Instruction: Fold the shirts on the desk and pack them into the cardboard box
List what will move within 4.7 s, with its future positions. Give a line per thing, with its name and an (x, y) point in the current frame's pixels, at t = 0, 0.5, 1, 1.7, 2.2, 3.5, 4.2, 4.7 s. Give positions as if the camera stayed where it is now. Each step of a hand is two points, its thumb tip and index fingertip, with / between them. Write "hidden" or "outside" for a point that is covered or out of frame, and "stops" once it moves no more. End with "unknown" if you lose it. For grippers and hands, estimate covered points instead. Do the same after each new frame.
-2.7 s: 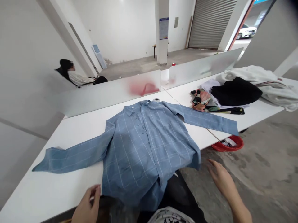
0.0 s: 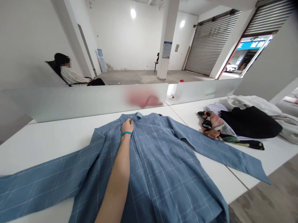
blue checked shirt: (147, 170) (145, 166) (140, 163) (142, 162) (141, 159) (141, 173) (143, 171) (142, 166)

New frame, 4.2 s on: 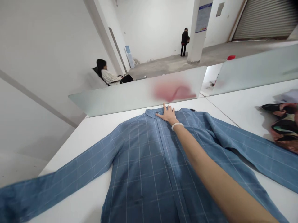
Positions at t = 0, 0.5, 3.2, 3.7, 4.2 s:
blue checked shirt: (170, 173) (168, 174) (171, 188) (170, 183) (167, 175)
right hand: (156, 113)/(165, 103) (156, 113)/(165, 103) outside/(229, 212) outside outside

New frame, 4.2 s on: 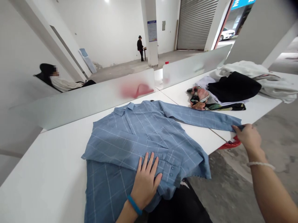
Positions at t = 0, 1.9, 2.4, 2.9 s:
blue checked shirt: (142, 152) (138, 161) (140, 160) (140, 160)
left hand: (159, 175)/(160, 159) (98, 201)/(96, 197) unknown

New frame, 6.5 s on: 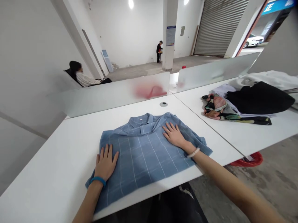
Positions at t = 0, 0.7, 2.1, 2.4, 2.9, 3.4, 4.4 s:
blue checked shirt: (144, 155) (147, 158) (148, 158) (148, 159) (148, 162) (148, 162) (148, 166)
left hand: (116, 153)/(112, 145) (132, 133)/(126, 128) (130, 184)/(125, 166) (101, 211)/(113, 193) (115, 189)/(112, 178) (199, 181)/(183, 155) (193, 179)/(186, 159)
right hand: (163, 133)/(162, 126) (153, 127)/(153, 119) (171, 121)/(167, 119) (178, 116)/(174, 113) (171, 122)/(172, 117) (172, 123)/(172, 118) (224, 166)/(217, 169)

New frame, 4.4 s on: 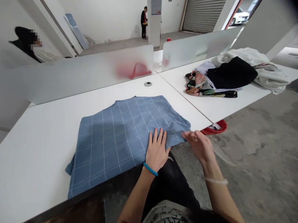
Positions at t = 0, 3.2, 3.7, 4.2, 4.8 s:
blue checked shirt: (125, 138) (105, 147) (108, 146) stops
right hand: (194, 131)/(189, 135) (130, 168)/(112, 170) (134, 169)/(120, 170) (126, 149)/(114, 145) (125, 127)/(119, 119)

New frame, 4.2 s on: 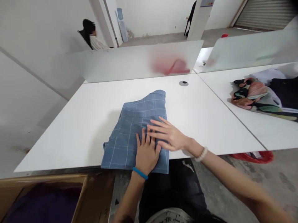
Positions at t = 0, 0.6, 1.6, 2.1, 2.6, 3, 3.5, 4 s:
blue checked shirt: (140, 133) (140, 133) (149, 146) (143, 146) outside outside outside outside
right hand: (158, 142)/(147, 135) (155, 121)/(151, 111) (159, 116)/(167, 104) unknown

